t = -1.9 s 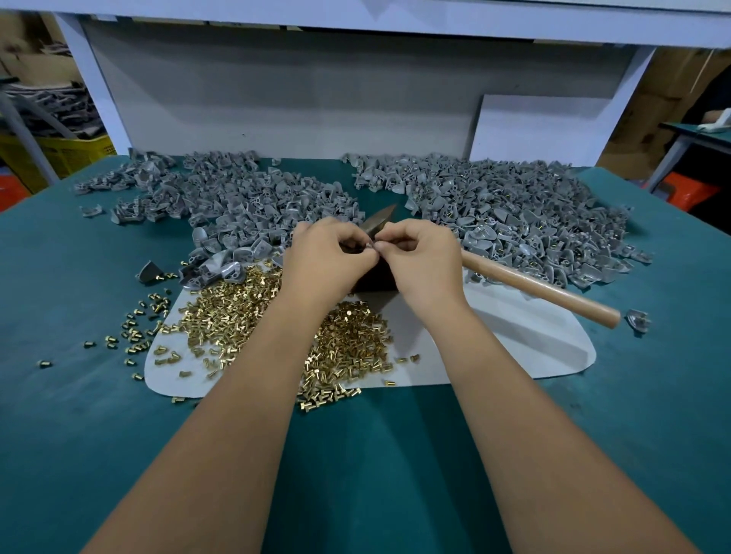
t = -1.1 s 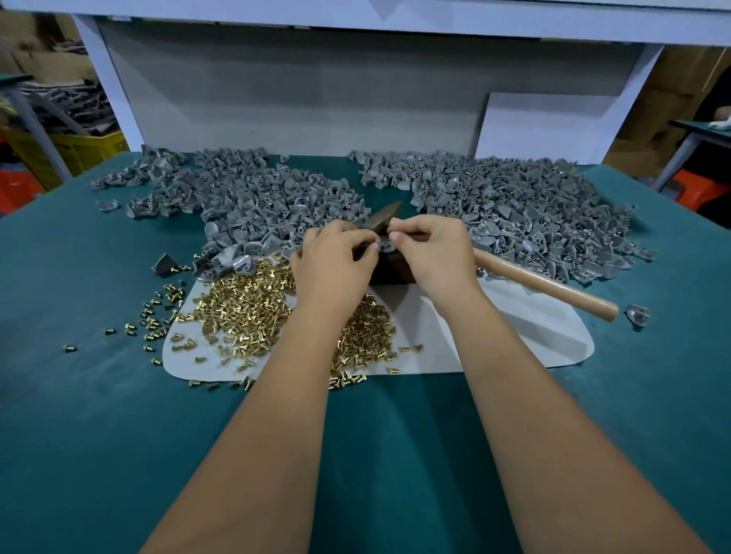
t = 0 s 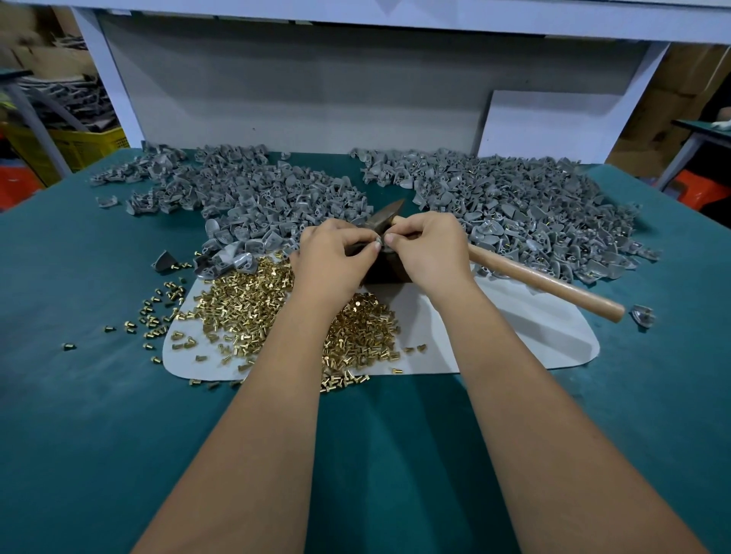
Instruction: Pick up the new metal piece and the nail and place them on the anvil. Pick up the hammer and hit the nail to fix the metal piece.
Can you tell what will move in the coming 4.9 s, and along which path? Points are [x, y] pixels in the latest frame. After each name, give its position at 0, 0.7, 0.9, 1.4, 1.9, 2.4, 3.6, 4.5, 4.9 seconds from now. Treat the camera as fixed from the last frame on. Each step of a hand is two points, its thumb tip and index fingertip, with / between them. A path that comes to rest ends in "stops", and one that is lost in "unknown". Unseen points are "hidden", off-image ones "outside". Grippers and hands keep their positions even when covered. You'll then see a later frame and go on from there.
right hand: [386, 234]/[382, 233] [388, 236]/[383, 237] [390, 234]/[381, 238] [408, 229]/[390, 225] [386, 236]/[380, 240] [387, 237]/[384, 243] [379, 238]/[374, 239] [383, 233]/[377, 242] [381, 232]/[374, 235]

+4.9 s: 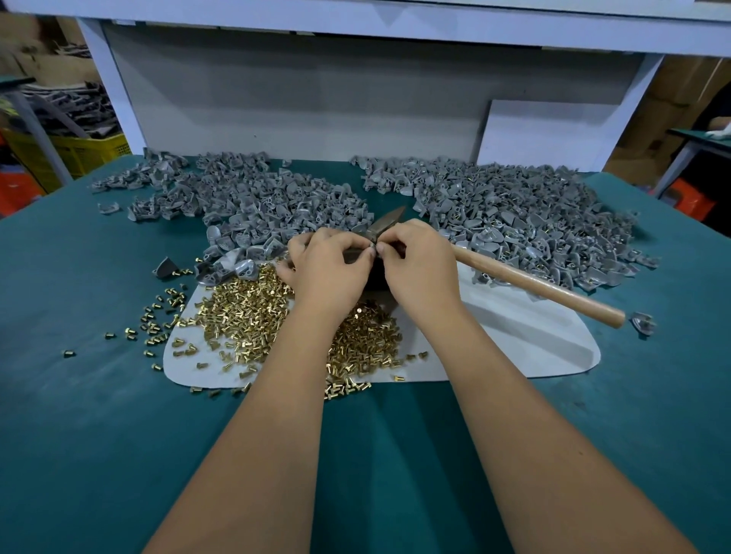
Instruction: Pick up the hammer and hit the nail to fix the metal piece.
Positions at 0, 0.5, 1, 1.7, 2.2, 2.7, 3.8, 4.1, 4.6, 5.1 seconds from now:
wooden-handled hammer: [490, 266] [488, 272] [504, 261] [489, 254] [491, 254] [496, 283] [485, 284] [495, 247] [490, 285] [499, 280]
right hand: [383, 239]/[376, 242] [443, 258]/[459, 271] [470, 247]/[455, 196] [460, 264]/[443, 207] [460, 265]/[448, 202] [463, 260]/[439, 202] [453, 268]/[429, 214] [473, 257]/[464, 191] [459, 265]/[433, 209] [478, 258]/[476, 217]

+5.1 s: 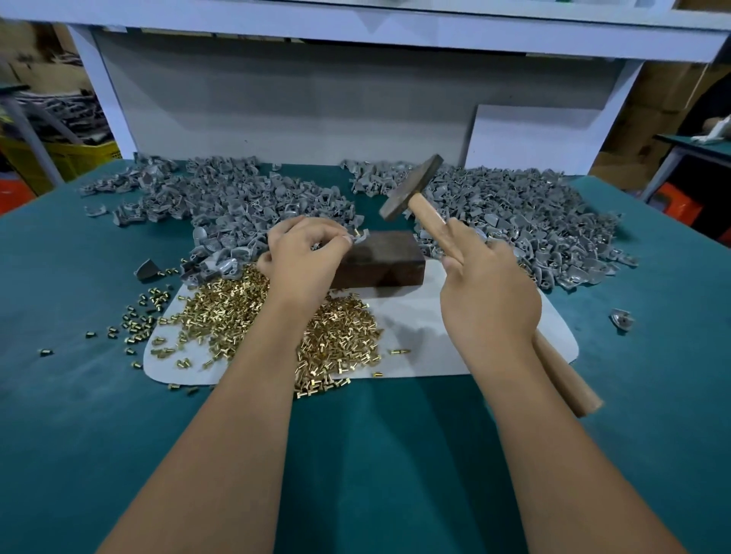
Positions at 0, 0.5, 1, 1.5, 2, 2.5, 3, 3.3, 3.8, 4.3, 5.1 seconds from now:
wooden-handled hammer: [477, 276] [462, 291] [455, 267] stops
small grey metal piece: [359, 236] [358, 237] [366, 239] [377, 250] [371, 241] [259, 201] [325, 222] [354, 248] stops
small brass nail: hidden hidden hidden hidden hidden hidden [319, 277] [328, 267] [340, 253] [351, 240] [350, 244]
left hand: [346, 235]/[354, 243] [347, 234]/[353, 241] [357, 238]/[359, 235] [373, 261]/[389, 248] [362, 250]/[371, 234] [259, 208]/[253, 200] [318, 223]/[316, 213] [348, 243]/[348, 235] [346, 243]/[346, 243] stops
right hand: [456, 255]/[454, 216] [433, 265]/[426, 247] [394, 193]/[400, 210] [387, 229]/[378, 251] [376, 239]/[365, 230] [291, 338]/[283, 315] [320, 281]/[317, 280] [357, 295]/[337, 280] [382, 245]/[379, 233] [353, 238]/[346, 236] [353, 238]/[347, 242]

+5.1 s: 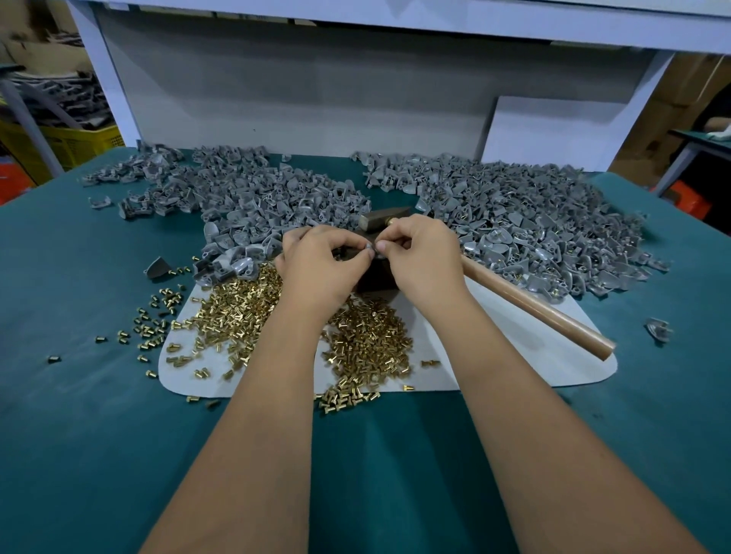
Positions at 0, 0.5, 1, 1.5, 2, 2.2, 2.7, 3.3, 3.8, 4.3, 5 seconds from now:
right hand: [378, 240]/[371, 244] [382, 244]/[375, 249] [379, 242]/[370, 249] [374, 239]/[370, 243] [383, 241]/[377, 248] [382, 241]/[376, 247] [456, 217]/[456, 241] [403, 225]/[398, 225] [380, 238]/[370, 245] [382, 241]/[378, 247] [433, 237]/[453, 255]

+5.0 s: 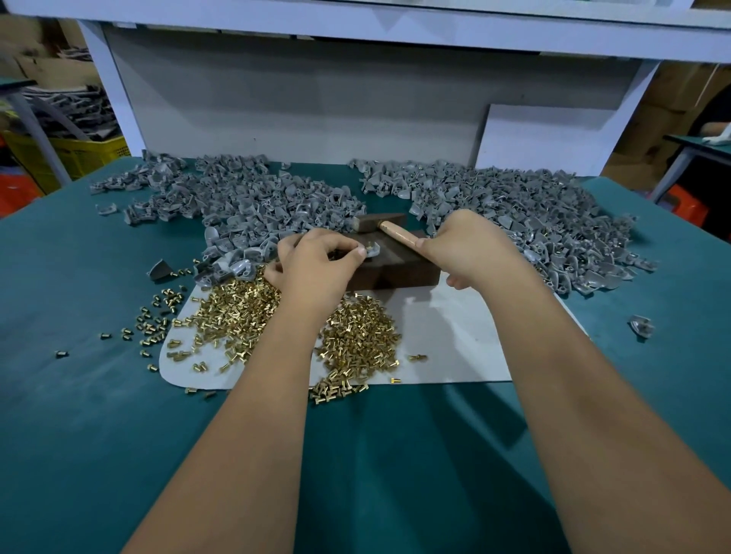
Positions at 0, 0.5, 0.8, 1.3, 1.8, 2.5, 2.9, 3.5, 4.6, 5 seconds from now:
wooden-handled hammer: [472, 275] [500, 257] [495, 270] [487, 280] [496, 258] [488, 269] [486, 292] [490, 284] [465, 289] [461, 281]
small brass nail: [371, 247] [367, 246] [368, 246] [368, 246] [368, 246] [367, 247] [367, 247] [367, 247] [381, 233] hidden
left hand: [363, 245]/[363, 250] [360, 246]/[358, 254] [363, 246]/[358, 255] [361, 245]/[355, 256] [360, 247]/[355, 254] [361, 248]/[354, 254] [360, 246]/[355, 255] [360, 246]/[355, 257] [371, 235]/[375, 235] [379, 248]/[381, 234]
right hand: [422, 238]/[440, 255] [446, 225]/[456, 221] [437, 236]/[419, 183] [434, 241]/[415, 190] [451, 224]/[442, 166] [433, 233]/[413, 175] [429, 255]/[404, 201] [439, 243]/[421, 189] [408, 189]/[412, 231] [386, 210]/[377, 247]

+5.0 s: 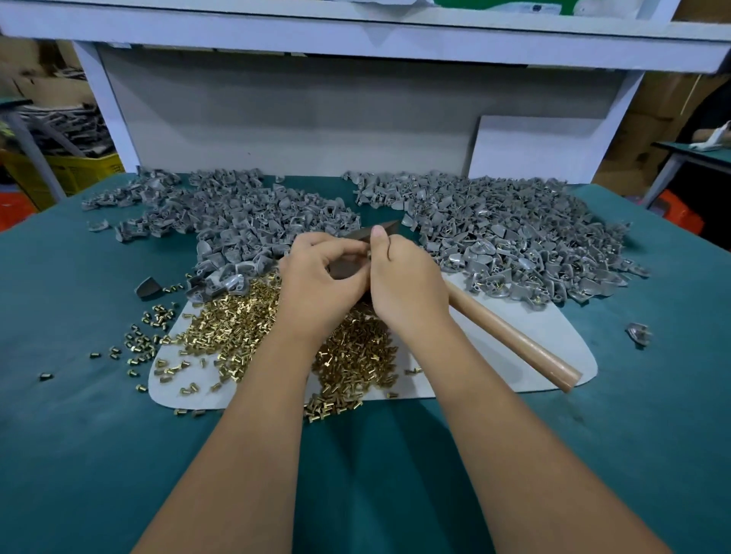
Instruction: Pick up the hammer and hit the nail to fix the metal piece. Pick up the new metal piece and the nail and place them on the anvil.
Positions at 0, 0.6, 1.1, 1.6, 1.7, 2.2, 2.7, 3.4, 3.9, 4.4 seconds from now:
small grey metal piece: [370, 257] [373, 262] [372, 262] [378, 255] [371, 254] [250, 222] [290, 232] [359, 264] stops
small brass nail: hidden hidden hidden hidden hidden hidden [313, 308] [372, 248] [357, 257] [356, 258]
left hand: [373, 261]/[374, 247] [372, 269]/[375, 255] [374, 268]/[377, 253] [372, 262]/[378, 252] [368, 259]/[371, 249] [250, 220]/[246, 217] [288, 232]/[291, 227] [353, 258]/[354, 256] stops
right hand: [378, 222]/[371, 259] [390, 235]/[380, 263] [389, 234]/[379, 264] [400, 222]/[365, 251] [398, 227]/[369, 256] [288, 316]/[288, 301] [310, 293]/[308, 302] [376, 251]/[368, 244] [357, 252]/[353, 250] [361, 251]/[354, 255]

